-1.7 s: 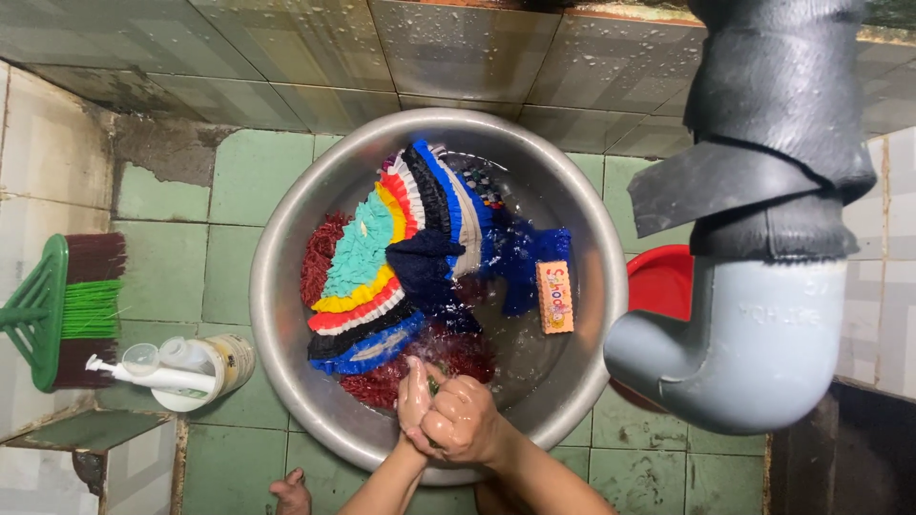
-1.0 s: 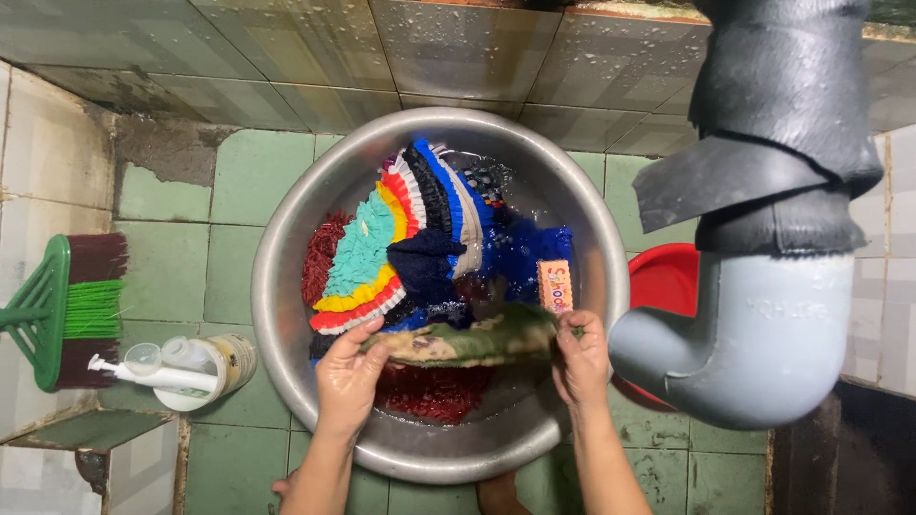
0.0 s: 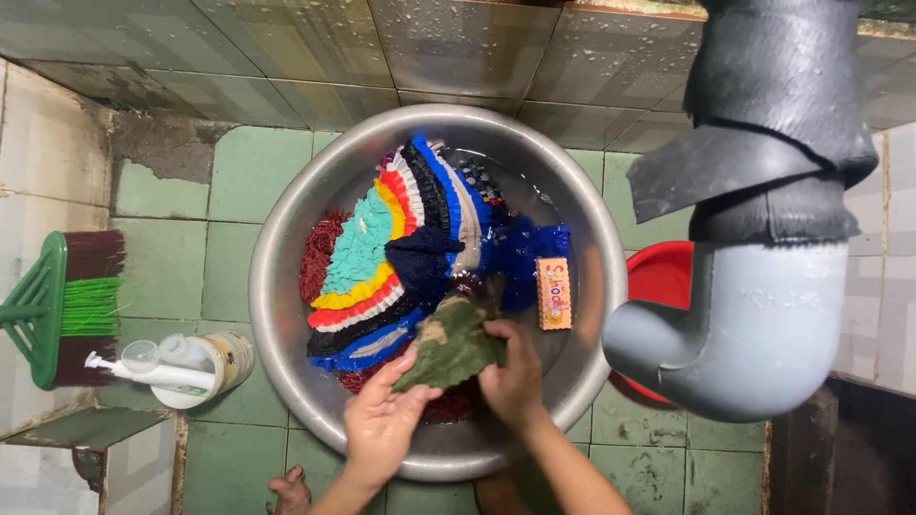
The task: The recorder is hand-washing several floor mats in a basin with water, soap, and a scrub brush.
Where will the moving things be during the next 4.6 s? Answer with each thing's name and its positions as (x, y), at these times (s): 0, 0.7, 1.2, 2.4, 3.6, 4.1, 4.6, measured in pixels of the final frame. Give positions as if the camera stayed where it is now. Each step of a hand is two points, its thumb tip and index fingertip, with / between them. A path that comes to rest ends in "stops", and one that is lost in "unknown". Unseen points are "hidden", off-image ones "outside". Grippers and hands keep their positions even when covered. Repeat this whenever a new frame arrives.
green teddy-bear print cloth: (452, 345) (451, 373) (450, 322) (447, 319) (458, 369) (460, 282) (446, 294)
orange scrub brush: (552, 293) (552, 293) (552, 291) (481, 296) (500, 287) (631, 294) (512, 293)
left hand: (423, 394)/(410, 351) (379, 384)/(360, 377) (395, 341)/(386, 333) (402, 362)/(411, 358) (431, 410)/(417, 391) (365, 359)/(352, 353) (405, 363)/(403, 353)
right hand: (483, 354)/(493, 330) (541, 372)/(536, 347) (529, 316)/(558, 283) (472, 331)/(465, 306) (498, 323)/(513, 287) (572, 337)/(583, 284) (516, 331)/(528, 300)

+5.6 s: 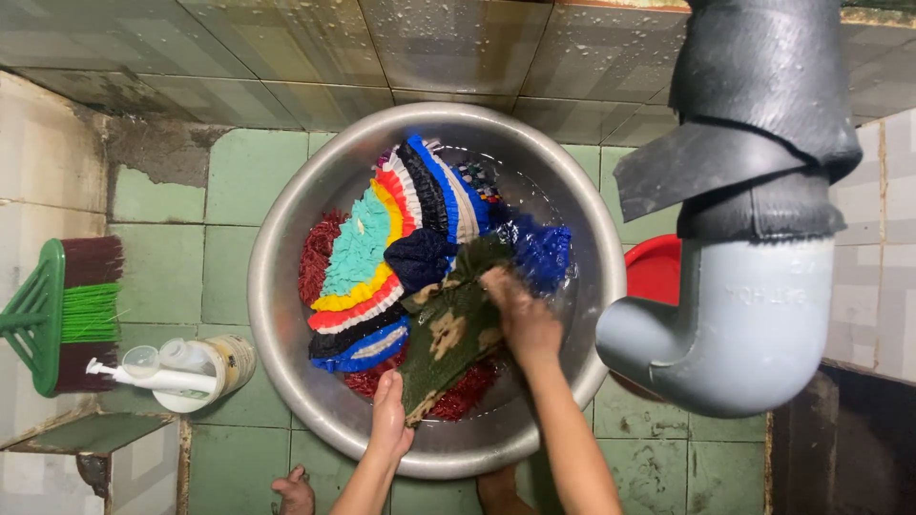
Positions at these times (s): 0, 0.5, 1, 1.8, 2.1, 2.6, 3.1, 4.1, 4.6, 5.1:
green teddy-bear print cloth: (451, 332) (461, 343) (467, 361) (483, 348) (467, 361) (457, 373) (446, 374) (459, 297) (460, 300) (458, 311)
orange scrub brush: (501, 290) (511, 296) (539, 280) (425, 364) (526, 296) (457, 336) (569, 361) (532, 305) (512, 302) (506, 302)
left hand: (395, 371)/(407, 367) (403, 386)/(417, 385) (403, 390)/(414, 384) (400, 380)/(409, 373) (428, 399)/(430, 389) (438, 408)/(438, 392) (393, 406)/(386, 387) (418, 345)/(408, 338) (411, 355)/(415, 349) (402, 360)/(410, 353)
right hand: (495, 321)/(508, 305) (512, 316)/(514, 283) (536, 300)/(540, 278) (436, 397)/(425, 358) (526, 320)/(549, 296) (464, 360)/(472, 325) (567, 404)/(576, 343) (533, 310)/(521, 306) (502, 319)/(525, 305) (492, 326)/(499, 289)

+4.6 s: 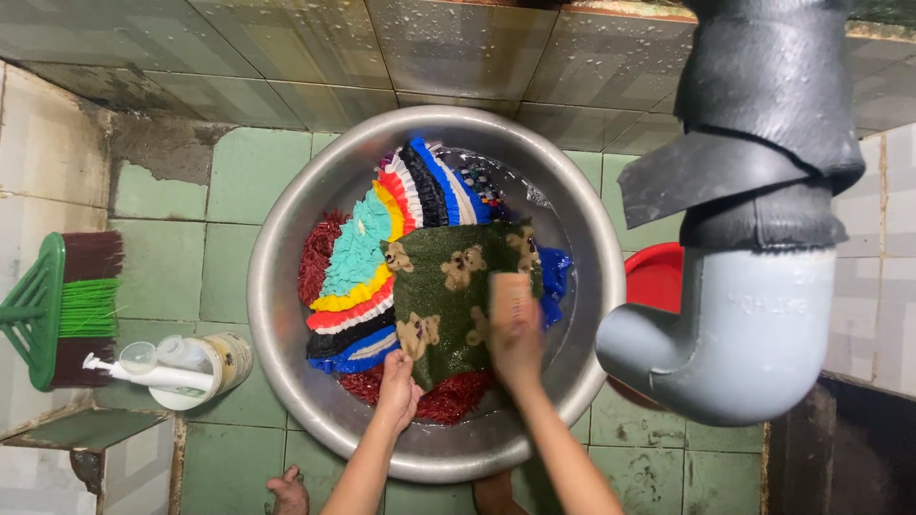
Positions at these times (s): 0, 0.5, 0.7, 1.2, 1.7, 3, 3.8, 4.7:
green teddy-bear print cloth: (458, 300) (456, 310) (464, 310) (469, 315) (475, 328) (448, 368) (415, 404) (507, 325)
orange scrub brush: (510, 303) (504, 302) (441, 341) (439, 337) (413, 353) (531, 226) stops
left hand: (408, 354)/(412, 348) (399, 358)/(407, 352) (394, 367)/(406, 357) (393, 379)/(403, 371) (392, 381)/(400, 377) (368, 330)/(403, 303) (398, 338)/(423, 364) (414, 339)/(428, 336)
right hand: (500, 319)/(523, 307) (490, 327)/(497, 290) (448, 365)/(438, 337) (448, 363)/(438, 332) (422, 360)/(426, 344) (514, 350)/(496, 349) (391, 425)/(421, 412) (495, 364)/(487, 353)

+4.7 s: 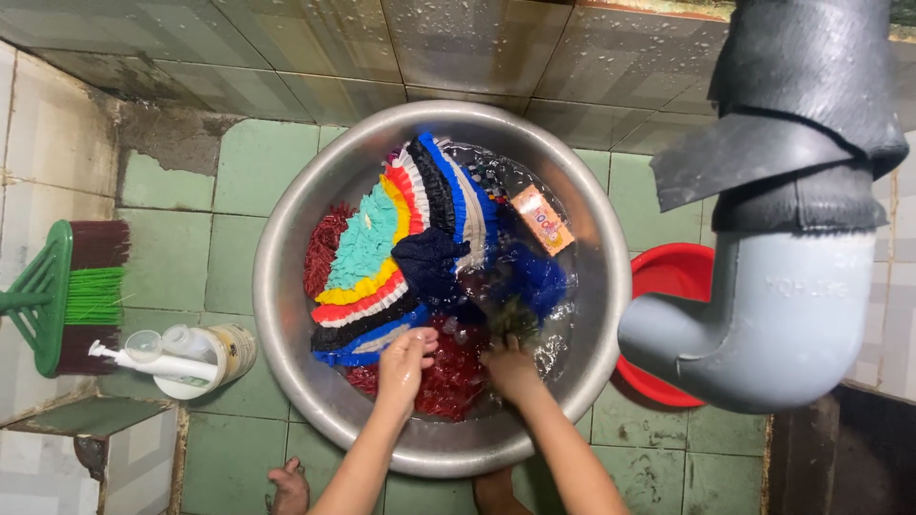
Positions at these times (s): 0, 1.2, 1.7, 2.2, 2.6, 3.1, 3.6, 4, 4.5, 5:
green teddy-bear print cloth: (512, 323) (435, 373) (450, 373) (578, 330) (688, 292) stops
royal blue cloth: (532, 279) (532, 279) (532, 279) (532, 279) (519, 300) (471, 360) (485, 402) (565, 333) (484, 411) (490, 399)
left hand: (419, 335)/(433, 333) (427, 344)/(437, 366) (450, 358)/(442, 335) (404, 352)/(406, 343) (410, 358)/(414, 352) (433, 382)/(428, 347) (462, 414)/(463, 398) (416, 339)/(404, 347) (466, 414)/(464, 395) (441, 410)/(447, 394)
right hand: (499, 362)/(490, 351) (401, 435)/(421, 410) (461, 354)/(461, 360) (611, 307)/(626, 290) (510, 327)/(533, 306) (514, 406)/(515, 395) (508, 431)/(507, 422) (604, 366)/(608, 352) (512, 430)/(505, 411) (535, 471)/(517, 453)

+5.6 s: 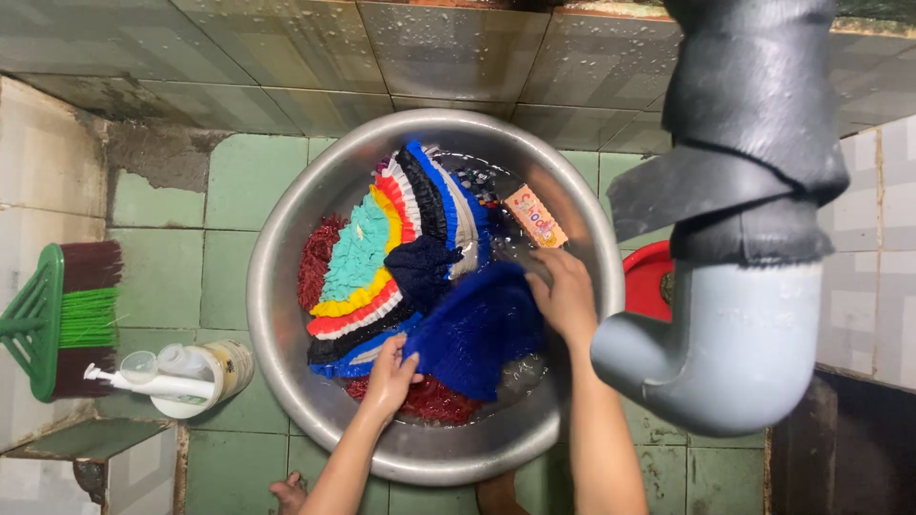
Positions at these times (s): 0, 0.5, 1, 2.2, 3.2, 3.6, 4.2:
orange scrub brush: (535, 217) (535, 179) (518, 243) (526, 285) (475, 300) (522, 292) (493, 375)
royal blue cloth: (477, 329) (466, 321) (463, 326) (465, 323) (439, 342) (451, 319) (490, 358)
left hand: (416, 355)/(414, 342) (406, 343)/(401, 331) (421, 348)/(426, 349) (402, 350)/(410, 339) (394, 348)/(400, 334) (430, 356)/(426, 334) (462, 369)/(457, 334)
right hand: (530, 277)/(534, 252) (524, 252)/(524, 214) (518, 278)/(543, 250) (538, 294)/(562, 259) (477, 316)/(470, 288) (523, 308)/(527, 288) (578, 368)/(527, 317)

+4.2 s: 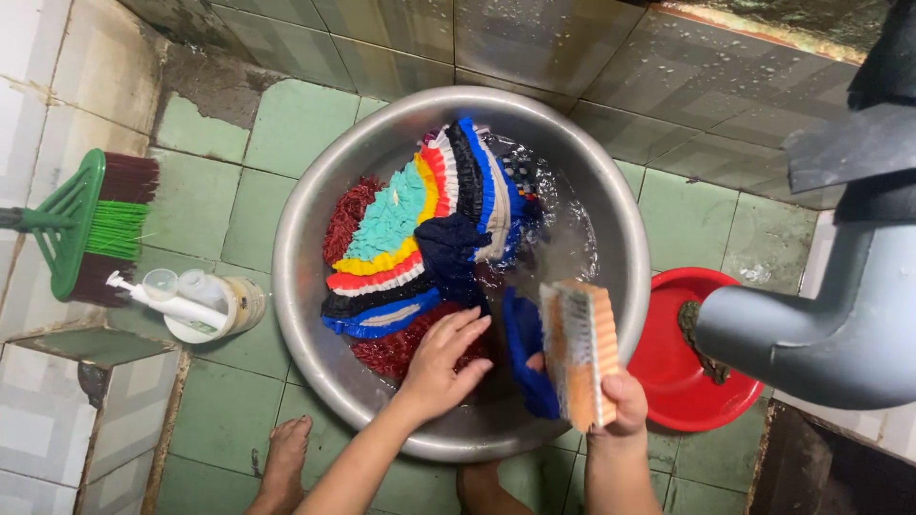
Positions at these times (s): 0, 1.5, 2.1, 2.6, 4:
orange scrub brush: (580, 355) (490, 399) (536, 408) (670, 425) (449, 325)
royal blue cloth: (525, 351) (471, 341) (475, 367) (551, 371) (501, 314)
left hand: (485, 358)/(486, 323) (460, 374)/(468, 368) (436, 401)/(450, 373) (470, 381)/(477, 374) (410, 319)/(417, 311)
right hand: (610, 379)/(562, 320) (495, 445)/(492, 372) (552, 455)/(538, 368) outside/(680, 459) (469, 342)/(456, 317)

